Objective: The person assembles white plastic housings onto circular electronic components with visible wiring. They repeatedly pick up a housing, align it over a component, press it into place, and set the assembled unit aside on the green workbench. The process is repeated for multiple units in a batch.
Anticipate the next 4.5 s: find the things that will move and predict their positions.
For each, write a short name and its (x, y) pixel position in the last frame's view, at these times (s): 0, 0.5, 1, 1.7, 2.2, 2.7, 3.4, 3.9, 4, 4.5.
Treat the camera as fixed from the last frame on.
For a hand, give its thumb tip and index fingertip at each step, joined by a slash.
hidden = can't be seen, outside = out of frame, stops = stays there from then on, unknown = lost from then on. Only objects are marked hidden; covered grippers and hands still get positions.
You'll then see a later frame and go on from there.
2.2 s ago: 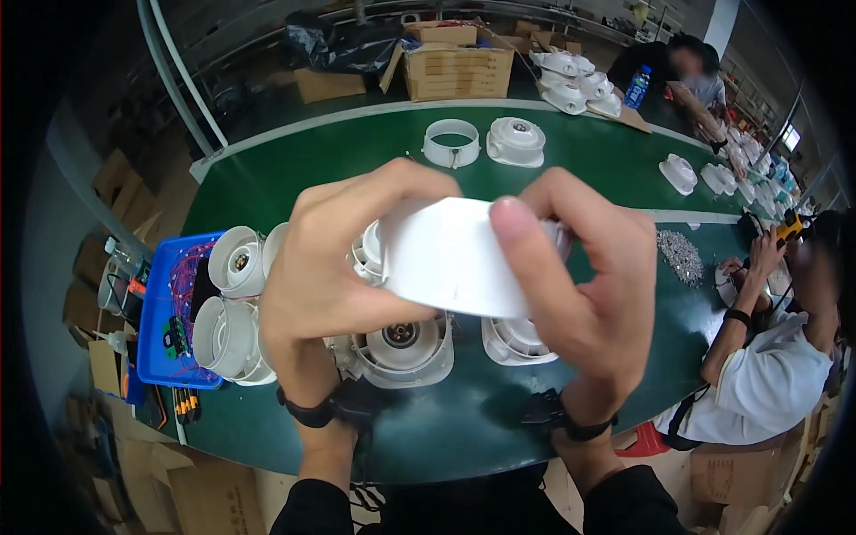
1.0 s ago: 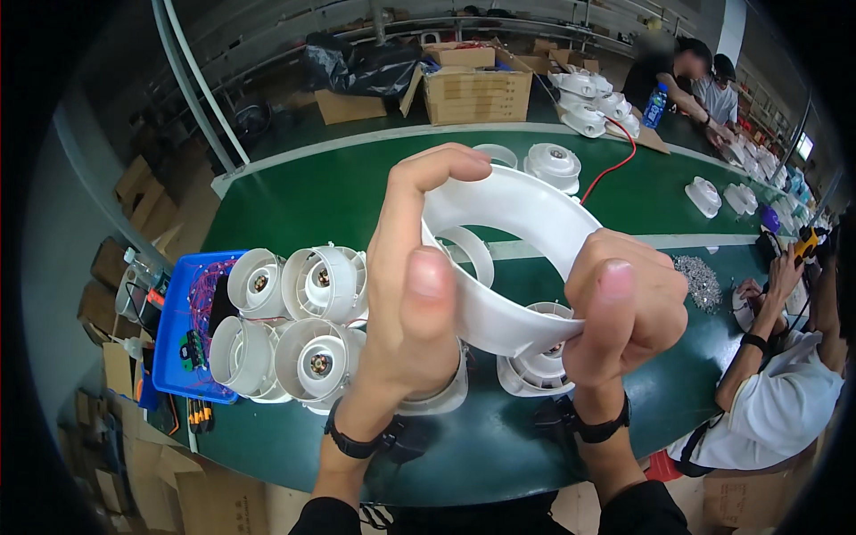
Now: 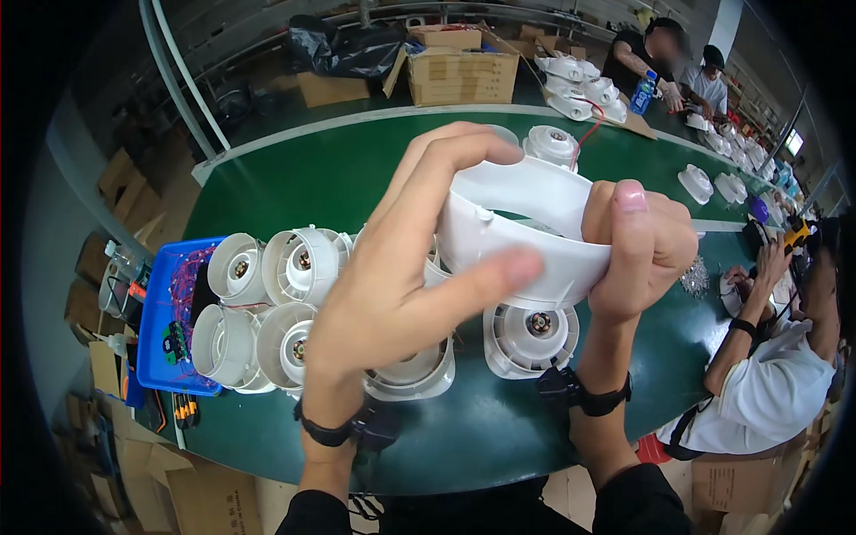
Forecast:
white plastic ring housing with wire: (524, 234) (484, 238) (472, 252) (487, 250) (389, 278) (423, 260) (601, 213) (506, 204) (505, 219) (454, 228)
left hand: (524, 305)/(505, 152) (498, 349)/(476, 156) (473, 363)/(467, 198) (494, 336)/(459, 170) (378, 422)/(365, 188) (411, 385)/(386, 147) (514, 324)/(501, 181) (478, 268)/(486, 206) (482, 291)/(490, 221) (452, 224)/(401, 159)
right hand: (628, 179)/(612, 252) (575, 197)/(590, 257) (573, 205)/(580, 259) (572, 207)/(572, 269) (376, 346)/(412, 356) (420, 306)/(453, 319) (654, 192)/(601, 137) (565, 163)/(572, 190) (572, 167)/(597, 222) (585, 186)/(590, 246)

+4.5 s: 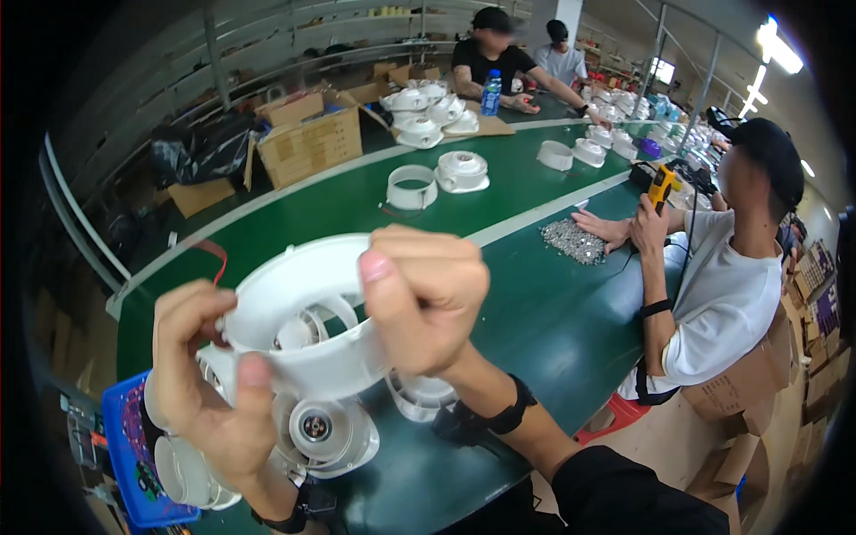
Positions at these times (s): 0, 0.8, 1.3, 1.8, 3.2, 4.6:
white plastic ring housing with wire: (310, 316) (344, 295) (278, 288) (202, 308) stops
white plastic ring housing with wire: (332, 318) (332, 318) (332, 318) (332, 318) (333, 320) (306, 335)
left hand: (257, 344)/(216, 297) (313, 355)/(261, 261) (197, 326)/(169, 279) (195, 325)/(178, 281) (179, 333)/(169, 313) (210, 302)/(238, 270)
right hand: (364, 258)/(400, 305) (448, 184)/(423, 163) (406, 185)/(394, 167) (344, 224)/(353, 217) (324, 303)/(310, 287) (316, 301)/(345, 250)

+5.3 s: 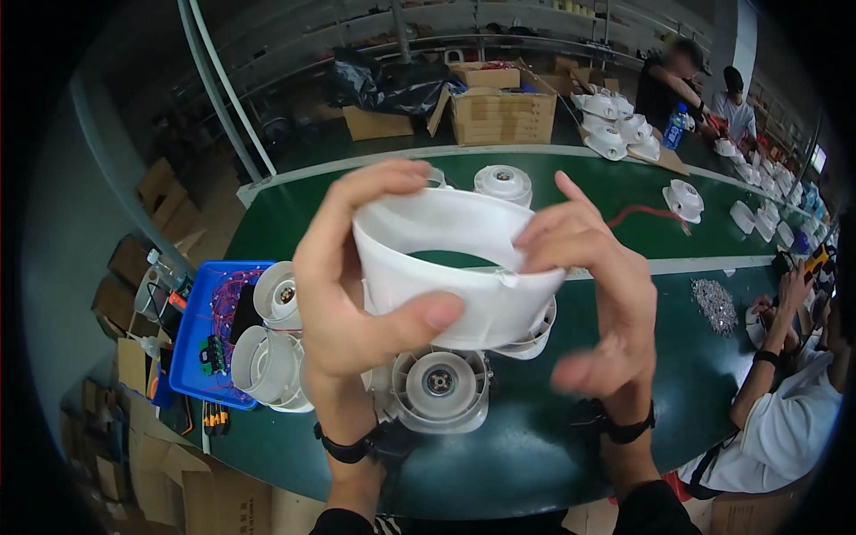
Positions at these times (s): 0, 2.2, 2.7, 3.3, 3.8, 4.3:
white plastic ring housing with wire: (457, 267) (558, 303) (521, 286) (538, 285) (523, 292) (526, 322)
left hand: (460, 309)/(412, 175) (477, 286)/(463, 183) (517, 255)/(512, 246) (466, 230)/(495, 211) (543, 325)/(505, 212) (522, 289)/(513, 273)
right hand: (527, 356)/(542, 267) (711, 265)/(644, 330) (559, 219)/(552, 262) (621, 256)/(614, 299) (581, 271)/(593, 307) (555, 250)/(562, 295)

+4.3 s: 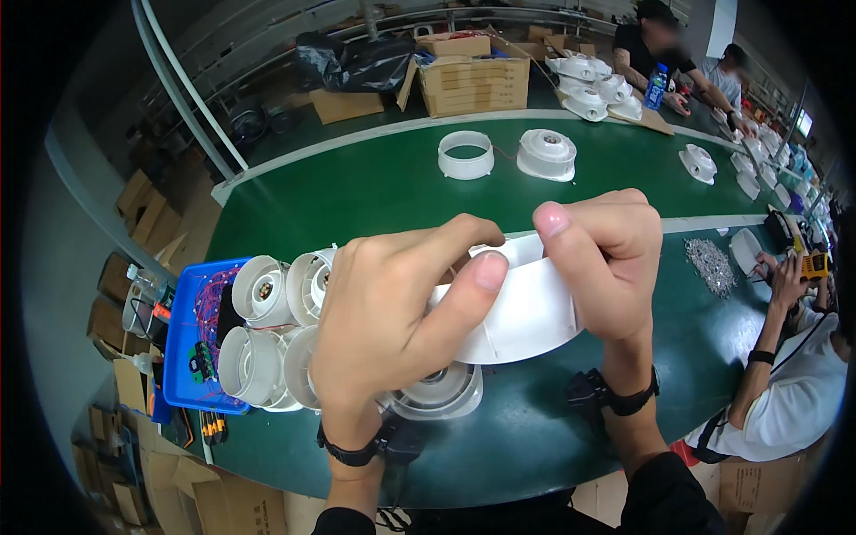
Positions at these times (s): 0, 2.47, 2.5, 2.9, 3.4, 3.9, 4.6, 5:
white plastic ring housing with wire: (511, 300) (205, 288) stops
white round motor base: hidden (400, 212) (395, 210) (268, 280) stops
left hand: (502, 261)/(492, 244) (571, 401)/(574, 371) (574, 397)/(575, 375) (454, 362)/(439, 310) (209, 318)/(201, 317) (229, 330)/(224, 321) (227, 310)/(226, 306) (227, 314)/(223, 303)
right hand: (537, 213)/(550, 265) (430, 209)/(426, 167) (426, 206)/(420, 163) (416, 185)/(407, 178) (510, 296)/(480, 257) (476, 300)/(424, 283) (458, 332)/(416, 290) (456, 333)/(419, 286)

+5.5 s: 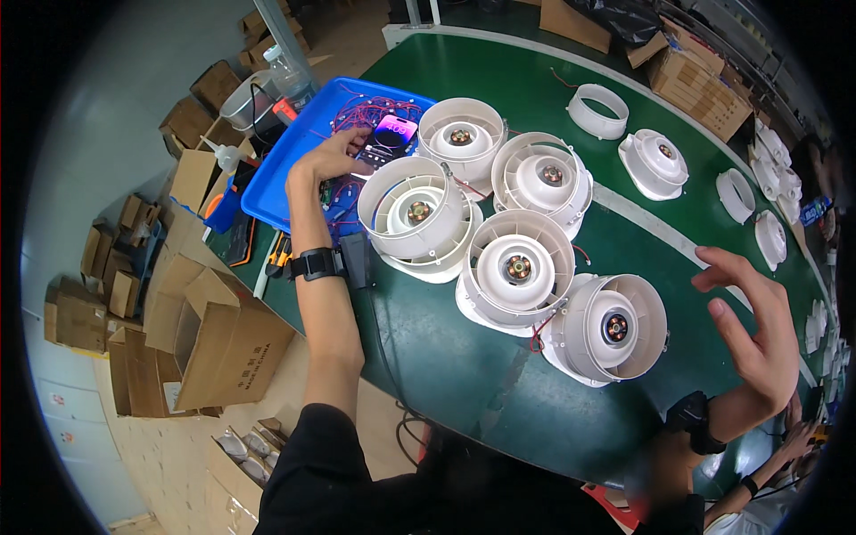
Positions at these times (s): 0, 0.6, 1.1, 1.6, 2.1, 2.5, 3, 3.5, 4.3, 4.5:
left hand: (371, 168)/(368, 134) (380, 136)/(362, 137) (376, 150)/(363, 138) (376, 154)/(365, 138) (387, 142)/(361, 137) (378, 141)/(374, 121) (378, 133)/(385, 116) (369, 134)/(376, 110) (387, 136)/(397, 115) (402, 144)/(407, 120)

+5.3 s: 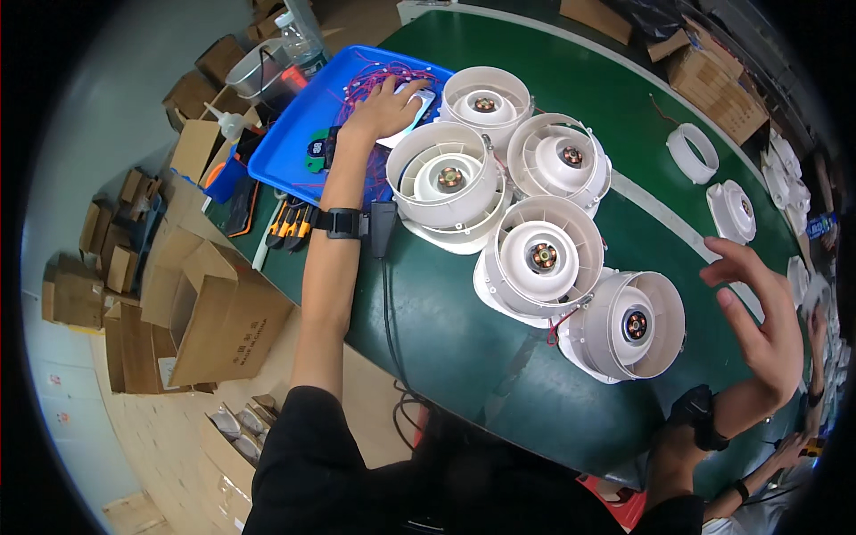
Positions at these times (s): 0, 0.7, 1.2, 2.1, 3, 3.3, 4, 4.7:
white plastic ring housing with wire: (635, 325) (635, 325) (635, 325) (647, 318) (611, 94) stops
white round motor base: (626, 328) (626, 328) (626, 328) (626, 328) (626, 328) (642, 300) (691, 153) (662, 132)
left hand: (418, 102)/(422, 84) (369, 114)/(388, 83) (370, 120)/(388, 86) (371, 118)/(389, 90) (385, 127)/(395, 94) (389, 109)/(396, 86) stops
right hand: (723, 300)/(716, 246) (734, 309)/(731, 254) (726, 303)/(724, 263) (663, 300)/(661, 285) (659, 365)/(656, 259) (645, 356)/(656, 270) (682, 148)/(702, 127) (697, 183)/(697, 204)

